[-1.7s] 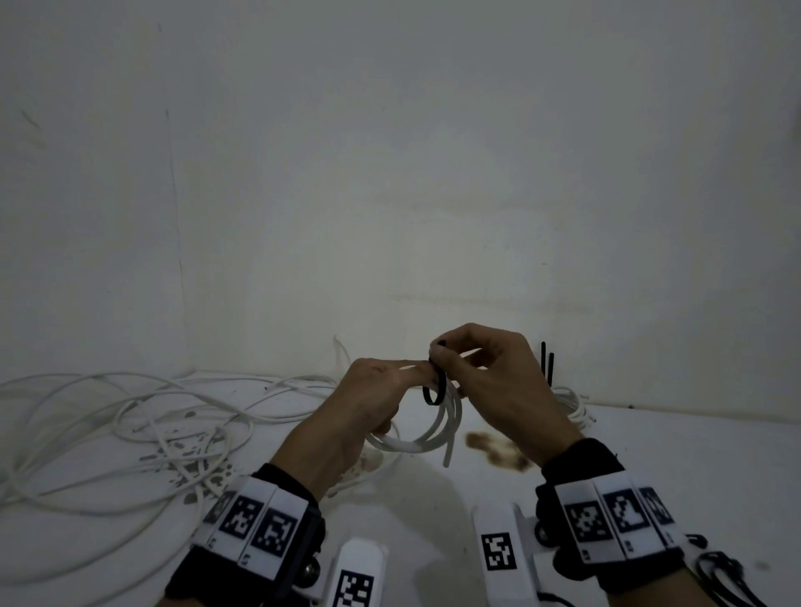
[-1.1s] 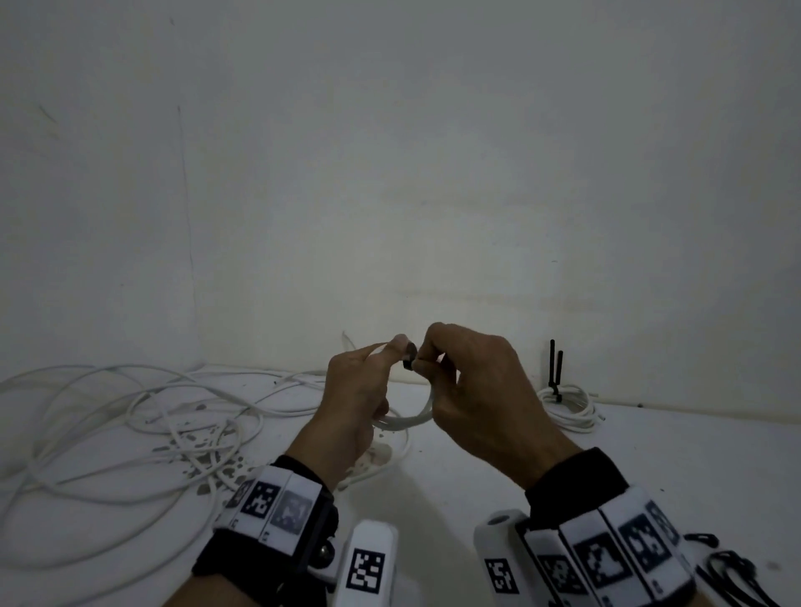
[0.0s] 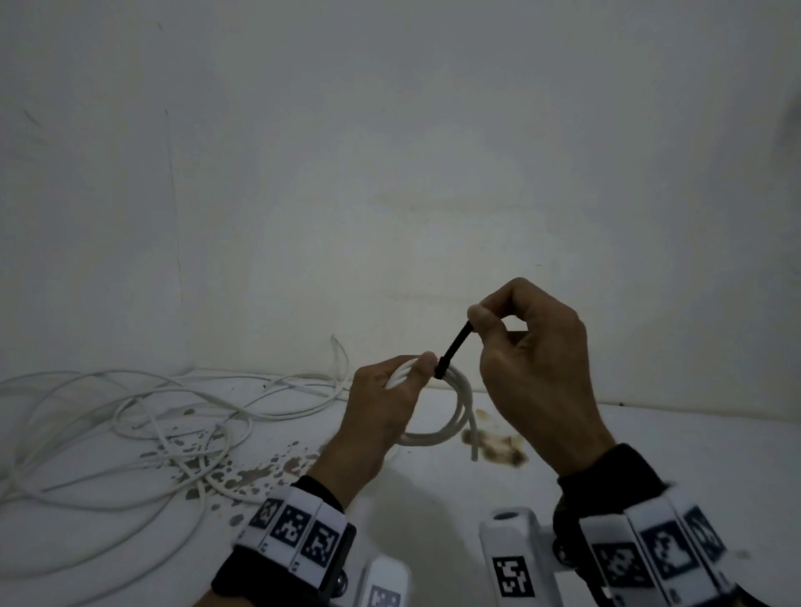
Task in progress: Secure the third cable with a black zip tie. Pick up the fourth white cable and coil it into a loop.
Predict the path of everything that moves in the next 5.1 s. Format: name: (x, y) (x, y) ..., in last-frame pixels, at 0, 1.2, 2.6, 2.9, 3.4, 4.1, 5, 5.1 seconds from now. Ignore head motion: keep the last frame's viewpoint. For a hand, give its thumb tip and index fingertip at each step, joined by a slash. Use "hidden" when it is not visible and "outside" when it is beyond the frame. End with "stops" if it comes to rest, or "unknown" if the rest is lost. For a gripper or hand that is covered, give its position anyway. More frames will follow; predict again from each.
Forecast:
small coiled white cable: (434, 407) (426, 412) (486, 400) stops
black zip tie: (454, 348) (431, 369) (488, 369) stops
long white cable: (213, 415) (213, 415) (213, 415) (213, 415) (213, 415) (213, 415) (206, 175) (195, 132)
left hand: (429, 352)/(437, 361) (398, 374)/(411, 388) (471, 404)/(472, 403) (470, 397)/(460, 401) (440, 419)/(436, 414) (119, 483)/(130, 473) (196, 448)/(174, 449) (230, 396)/(209, 386)
right hand: (475, 308)/(477, 323) (454, 413)/(450, 401) (512, 407)/(502, 407) (514, 408)/(510, 409) (480, 434)/(489, 427) (218, 499)/(230, 471) (269, 148)/(281, 180) (263, 108)/(281, 142)

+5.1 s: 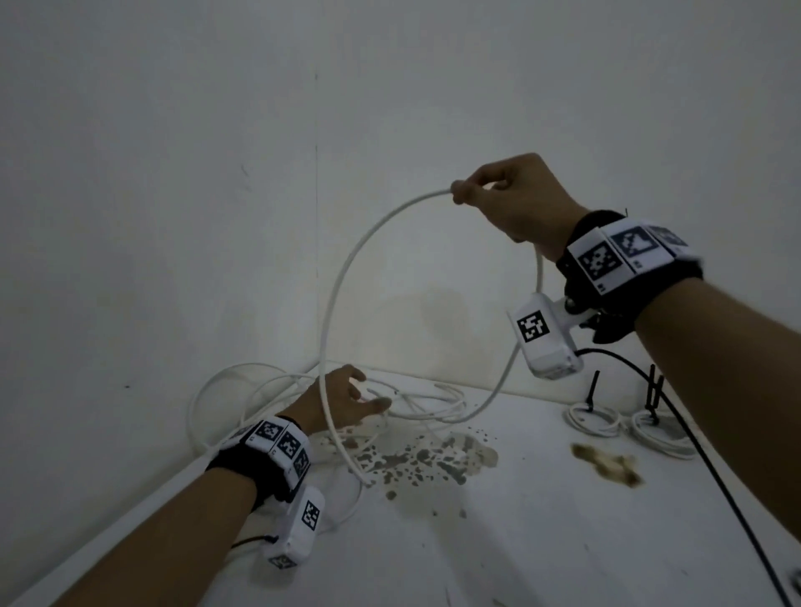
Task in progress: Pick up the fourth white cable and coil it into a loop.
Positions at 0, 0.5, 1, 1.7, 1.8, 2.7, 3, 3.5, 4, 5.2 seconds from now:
long white cable: (407, 207) (405, 173) (393, 282) (430, 126) (422, 111) (363, 256) (407, 273) (519, 265) (537, 252) (415, 436)
left hand: (386, 396)/(366, 385) (420, 323)/(415, 341) (299, 281)/(317, 315) (320, 320)/(324, 359) (313, 323)/(330, 377) (370, 384)/(359, 394) (371, 401)/(374, 403) (552, 528)/(545, 520) (728, 584)/outside (403, 335)/(417, 333)
right hand: (452, 181)/(459, 204) (457, 91)/(466, 104) (476, 315)/(468, 308) (532, 85)/(533, 100) (536, 27)/(534, 42) (444, 201)/(451, 264) (526, 246)/(532, 265) (650, 115)/(648, 112) (651, 76)/(657, 64) (485, 453)/(509, 466)

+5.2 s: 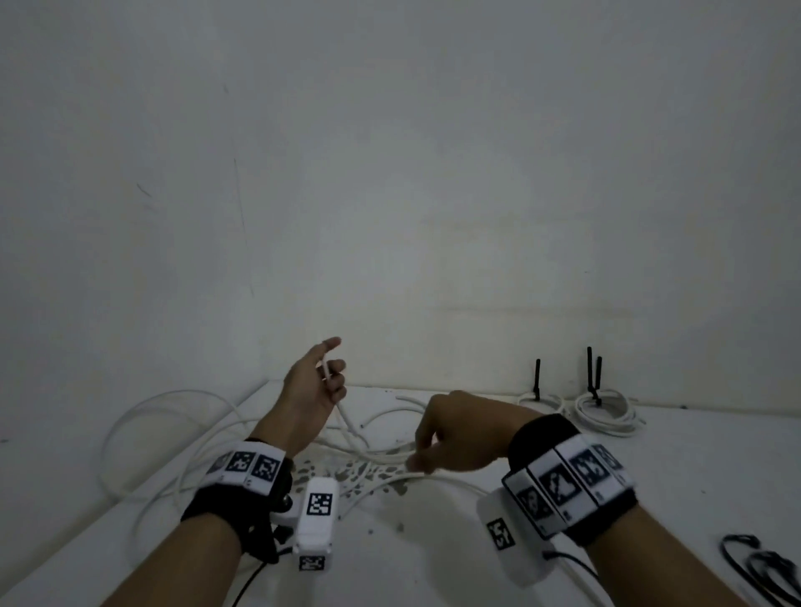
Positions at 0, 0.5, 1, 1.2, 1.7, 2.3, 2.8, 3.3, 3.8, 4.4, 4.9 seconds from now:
long white cable: (369, 448) (427, 400) (456, 362) (457, 367) (433, 361) (440, 366) (456, 382) (448, 369) (463, 371) (470, 389) (462, 392)
left hand: (327, 347)/(341, 343) (420, 372)/(439, 392) (444, 343)/(418, 387) (430, 336)/(429, 386) (399, 343)/(423, 350) (399, 359)/(421, 366) (426, 348)/(442, 390) (417, 336)/(429, 372) (426, 329)/(429, 378) (446, 351)/(424, 380) (433, 365)/(426, 386)
right hand: (404, 463)/(431, 473) (448, 373)/(462, 401) (533, 299)/(524, 333) (565, 291)/(548, 325) (512, 341)/(499, 358) (498, 331)/(482, 342) (546, 321)/(523, 327) (459, 372)/(462, 381) (482, 374)/(495, 347) (499, 386)/(507, 385) (530, 355)/(562, 365)

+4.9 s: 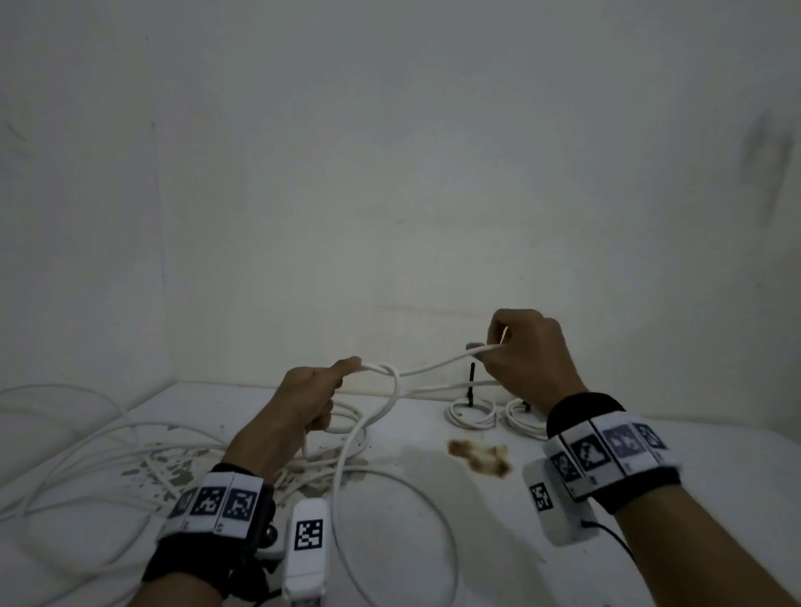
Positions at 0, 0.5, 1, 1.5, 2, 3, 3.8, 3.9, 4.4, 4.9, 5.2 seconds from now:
long white cable: (390, 388) (342, 375) (345, 372) (313, 377) (292, 378) (363, 355) (300, 337) (304, 339) (299, 322) (288, 335) (314, 340)
left hand: (361, 359)/(353, 383) (295, 349)/(274, 373) (277, 364)/(256, 392) (237, 368)/(230, 400) (231, 361)/(229, 389) (304, 317)/(306, 335) (246, 295)/(276, 313) (249, 295)/(279, 313) (244, 280)/(271, 293) (253, 300)/(280, 297) (290, 305)/(316, 304)
right hand: (463, 350)/(494, 361) (525, 317)/(546, 324) (547, 273)/(562, 277) (527, 255)/(555, 257) (503, 282)/(543, 295) (357, 385)/(374, 411) (447, 352)/(440, 344) (442, 365)/(440, 347) (367, 413)/(374, 432) (329, 412)/(335, 404) (310, 424)/(307, 414)

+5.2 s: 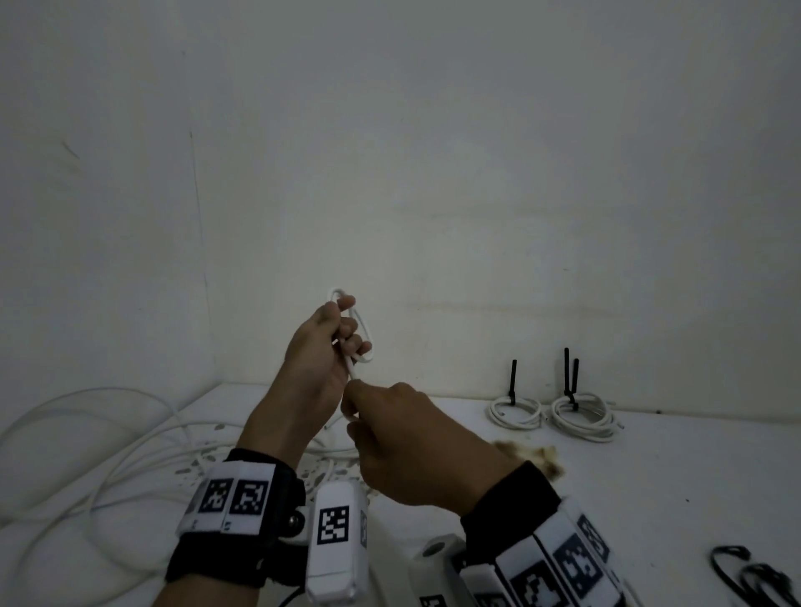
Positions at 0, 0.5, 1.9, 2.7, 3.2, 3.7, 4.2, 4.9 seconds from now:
long white cable: (355, 340) (410, 382) (426, 374) (425, 375) (414, 381) (367, 378) (323, 363) (320, 357)
left hand: (330, 305)/(356, 303) (401, 344)/(412, 378) (383, 304)/(383, 358) (382, 324)/(384, 362) (372, 329)/(367, 364) (316, 329)/(317, 364) (263, 350)/(277, 362) (265, 346)/(269, 346)
right hand: (356, 426)/(352, 415) (403, 346)/(435, 341) (464, 335)/(445, 359) (433, 357)/(436, 362) (499, 373)/(503, 379) (552, 378)/(558, 379) (509, 326)/(521, 325) (501, 428)/(460, 398)

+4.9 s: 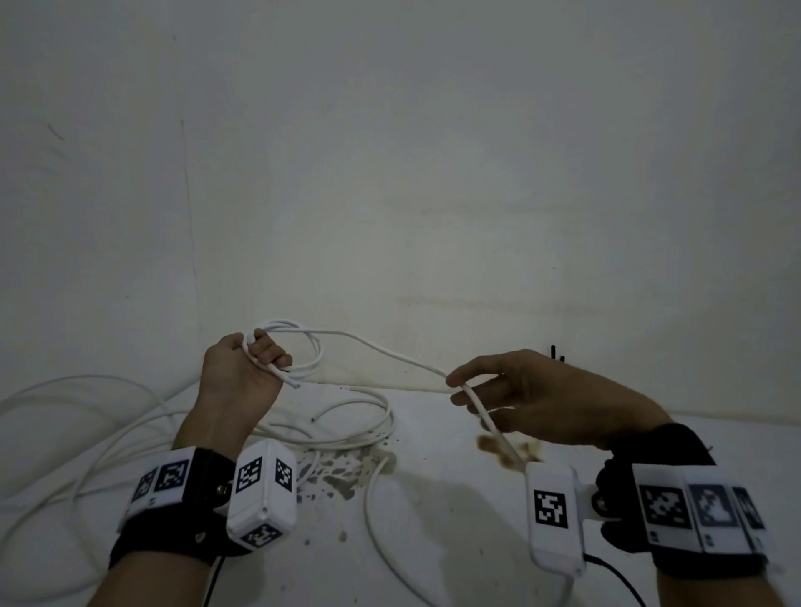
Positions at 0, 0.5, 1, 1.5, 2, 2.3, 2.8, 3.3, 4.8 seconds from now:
long white cable: (307, 348) (353, 368) (373, 396) (415, 398) (426, 400) (430, 404) (426, 406) (414, 391) (435, 410)
left hand: (252, 336)/(256, 337) (300, 329)/(289, 340) (339, 334)/(351, 340) (424, 353)/(432, 372) (417, 338)/(425, 389) (433, 343)/(418, 397) (433, 347)/(402, 390) (389, 327)/(376, 373) (421, 357)/(397, 394)
right hand: (483, 420)/(445, 390) (446, 349)/(445, 385) (418, 393)/(417, 418) (438, 326)/(436, 346) (487, 315)/(483, 330) (498, 311)/(493, 330) (528, 306)/(520, 286) (476, 323)/(480, 357) (451, 342)/(428, 359)

